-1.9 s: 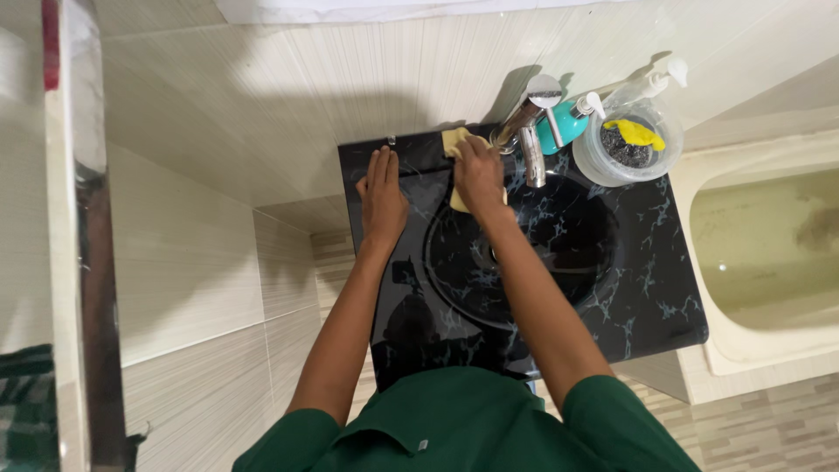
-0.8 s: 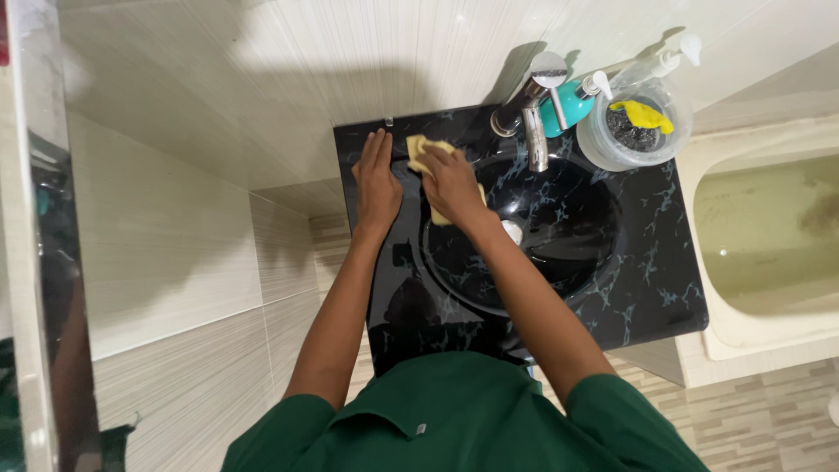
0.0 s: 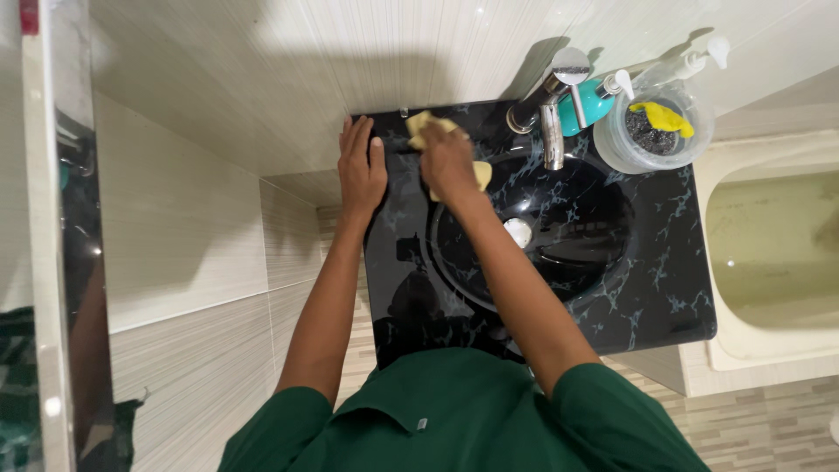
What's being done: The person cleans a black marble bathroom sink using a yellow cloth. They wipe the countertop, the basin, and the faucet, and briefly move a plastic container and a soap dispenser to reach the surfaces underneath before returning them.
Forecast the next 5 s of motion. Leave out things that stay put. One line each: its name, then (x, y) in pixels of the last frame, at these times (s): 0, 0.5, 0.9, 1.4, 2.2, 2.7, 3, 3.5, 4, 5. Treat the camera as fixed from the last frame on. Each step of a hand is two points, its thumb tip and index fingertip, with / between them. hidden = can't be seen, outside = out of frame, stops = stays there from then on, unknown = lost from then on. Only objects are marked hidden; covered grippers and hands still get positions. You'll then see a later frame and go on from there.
pale yellow cloth: (435, 147) (422, 149) (422, 149) (419, 172) (416, 178) (441, 173) (462, 154) (475, 153) (486, 150) (469, 201)
left hand: (376, 139)/(370, 120) (370, 136)/(373, 117) (357, 135)/(370, 115) (355, 137)/(368, 117) (351, 134)/(367, 114) (387, 146)/(384, 123) (419, 155)/(410, 128) (419, 156)/(409, 128) (420, 155)/(409, 127) (411, 148)/(403, 122)
right hand: (426, 152)/(420, 131) (419, 161)/(410, 138) (417, 159)/(405, 138) (416, 172)/(405, 155) (412, 183)/(399, 168) (438, 169)/(431, 152) (453, 153)/(450, 133) (463, 160)/(460, 139) (480, 153)/(475, 133) (464, 169)/(452, 160)

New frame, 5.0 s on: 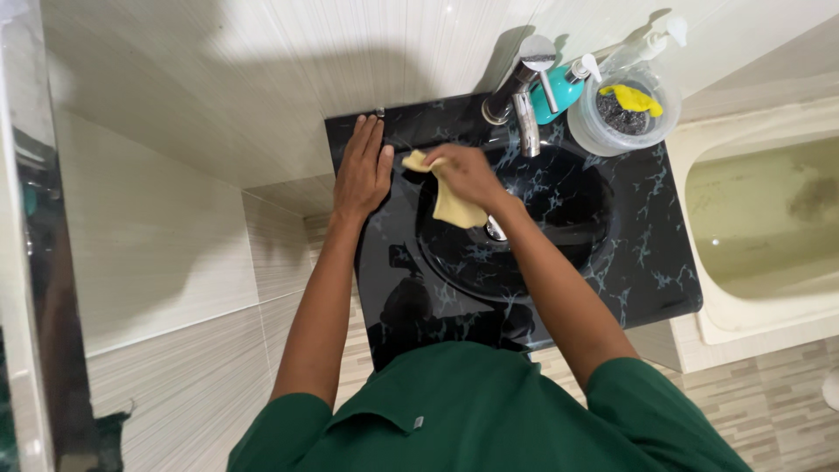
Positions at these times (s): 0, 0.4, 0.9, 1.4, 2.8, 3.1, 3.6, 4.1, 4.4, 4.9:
pale yellow cloth: (452, 195) (428, 156) (449, 150) (452, 147) (453, 147) (443, 164) (447, 183) (453, 180) (452, 156) (447, 158)
left hand: (388, 148)/(378, 123) (384, 146)/(375, 124) (382, 147)/(377, 125) (384, 148)/(376, 125) (380, 148)/(375, 127) (372, 145)/(369, 125) (376, 146)/(371, 126) (377, 148)/(370, 128) (375, 148)/(369, 129) (362, 153)/(363, 133)
right hand: (444, 164)/(431, 157) (458, 141)/(466, 126) (454, 157)/(452, 135) (450, 148)/(444, 114) (448, 143)/(434, 120) (424, 194)/(426, 161) (421, 176)/(424, 160) (431, 172)/(433, 150) (414, 156)/(417, 136) (413, 140)/(420, 123)

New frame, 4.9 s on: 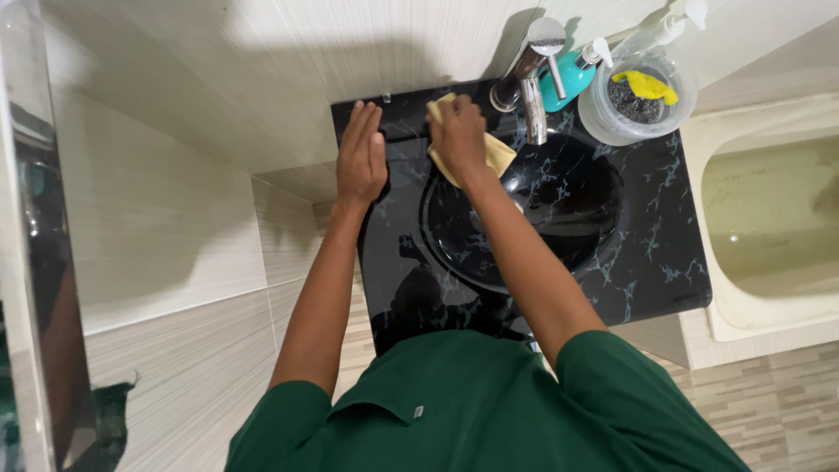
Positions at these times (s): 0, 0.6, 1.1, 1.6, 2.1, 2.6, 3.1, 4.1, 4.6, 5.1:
pale yellow cloth: (463, 142) (423, 147) (429, 147) (425, 163) (416, 175) (418, 160) (402, 166) (399, 194) (406, 204) (438, 115)
left hand: (376, 133)/(378, 112) (346, 159)/(354, 137) (352, 161)/(358, 136) (350, 161)/(361, 136) (347, 161)/(359, 135) (338, 166)/(352, 139) (321, 176)/(324, 141) (333, 182)/(342, 150) (353, 178)/(361, 151) (374, 169)/(371, 140)
right hand: (429, 122)/(436, 105) (397, 164)/(403, 139) (411, 141)/(403, 124) (404, 149)/(398, 131) (416, 186)/(392, 171) (411, 168)/(382, 158) (394, 179)/(366, 177) (399, 205)/(371, 200) (411, 220)/(393, 196) (443, 124)/(425, 103)

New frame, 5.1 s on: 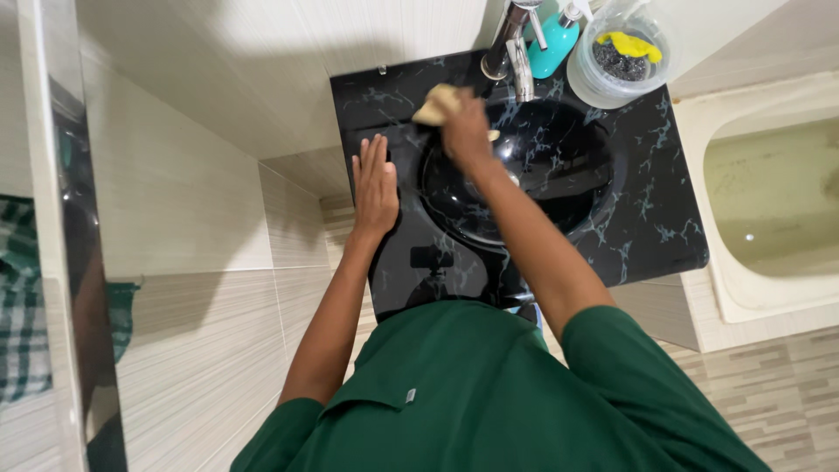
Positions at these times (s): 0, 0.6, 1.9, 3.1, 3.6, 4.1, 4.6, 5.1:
pale yellow cloth: (446, 110) (460, 103) (439, 117) (440, 149) (441, 179) (447, 168) (450, 145) (513, 126)
left hand: (387, 166)/(382, 139) (373, 152)/(375, 125) (392, 157)/(391, 128) (399, 132)/(403, 108) (417, 142)/(420, 112) (428, 160)/(427, 133) stops
right hand: (451, 119)/(432, 99) (457, 118)/(440, 98) (440, 140)/(428, 111) (450, 165)/(426, 141) (446, 193)/(422, 168) (439, 187)/(425, 160) (448, 164)/(441, 133) (500, 140)/(514, 104)

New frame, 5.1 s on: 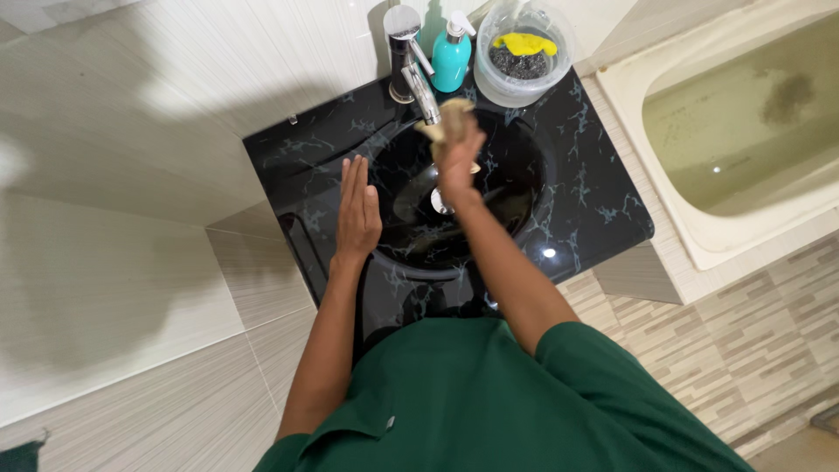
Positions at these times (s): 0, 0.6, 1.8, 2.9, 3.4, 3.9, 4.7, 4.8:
pale yellow cloth: (450, 127) (436, 146) (431, 219) (412, 189) (421, 158) (436, 202) (449, 191) (456, 204)
left hand: (369, 187)/(362, 160) (368, 187)/(361, 160) (393, 189)/(380, 168) (379, 185)/(364, 164) (390, 190)/(370, 166) stops
right hand: (441, 143)/(443, 106) (428, 174)/(434, 126) (440, 223)/(431, 220) (420, 205)/(395, 186) (429, 176)/(429, 156) (437, 206)/(433, 200) (439, 207)/(444, 180) (446, 211)/(452, 194)

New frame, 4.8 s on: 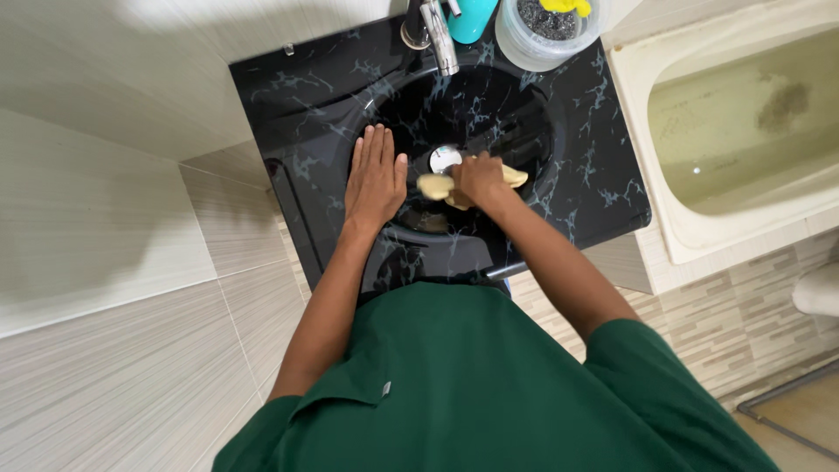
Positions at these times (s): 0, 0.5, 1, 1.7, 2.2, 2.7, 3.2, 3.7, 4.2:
pale yellow cloth: (465, 184) (474, 186) (472, 184) (482, 149) (496, 133) (493, 190) (481, 146) (486, 168) (481, 173)
left hand: (404, 157)/(386, 130) (404, 159)/(387, 132) (404, 160)/(385, 133) (412, 168)/(395, 137) (410, 169)/(394, 141) (409, 172)/(393, 143) (409, 171)/(392, 143) (405, 180)/(396, 144) (420, 177)/(433, 143)
right hand: (454, 189)/(462, 173) (466, 194)/(469, 184) (464, 195)/(472, 181) (479, 148)/(473, 134) (465, 149)/(469, 129) (480, 216)/(464, 183) (477, 165)/(455, 151) (476, 179)/(469, 159) (472, 183)/(460, 168)

